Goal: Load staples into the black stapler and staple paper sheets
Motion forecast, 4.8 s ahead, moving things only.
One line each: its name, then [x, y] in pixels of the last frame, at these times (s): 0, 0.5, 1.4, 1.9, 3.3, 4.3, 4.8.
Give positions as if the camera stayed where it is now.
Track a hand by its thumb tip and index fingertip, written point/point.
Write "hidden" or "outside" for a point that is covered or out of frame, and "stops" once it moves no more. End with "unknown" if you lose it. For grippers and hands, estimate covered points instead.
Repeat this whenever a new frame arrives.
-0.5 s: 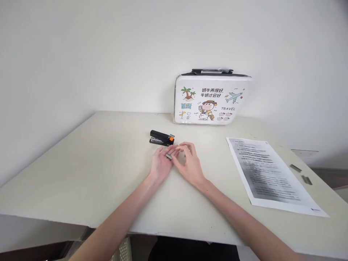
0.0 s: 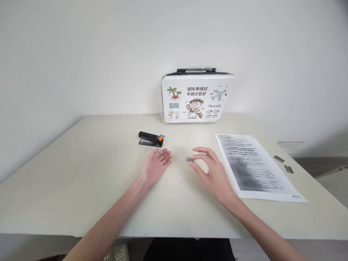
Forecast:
strip of metal staples: [189, 159] [291, 167] [298, 176] stops
printed paper sheets: [252, 166] [252, 166] [252, 166] [253, 163] [249, 167] [179, 197] [170, 196]
left hand: [160, 150]/[166, 150] [162, 149]/[166, 148] [163, 149]/[166, 149] [156, 147]/[158, 145] [151, 141]/[151, 142] [168, 181]/[172, 168] [171, 184]/[170, 162]
right hand: [190, 163]/[190, 162] [293, 171]/[294, 173] [245, 172]/[239, 160] [233, 172]/[230, 159] [227, 177]/[225, 161] [229, 213]/[221, 191] [228, 192]/[225, 175]

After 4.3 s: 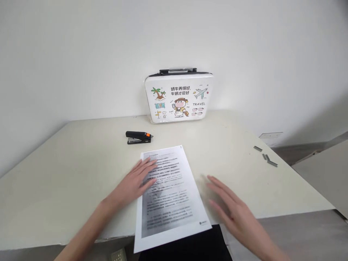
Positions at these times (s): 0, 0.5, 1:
printed paper sheets: [167, 194] [159, 194] [136, 198]
left hand: [156, 181]/[159, 167] [160, 183]/[157, 161] [145, 186]/[146, 163]
right hand: [212, 203]/[205, 184] [213, 184]/[209, 169] [212, 185]/[210, 169]

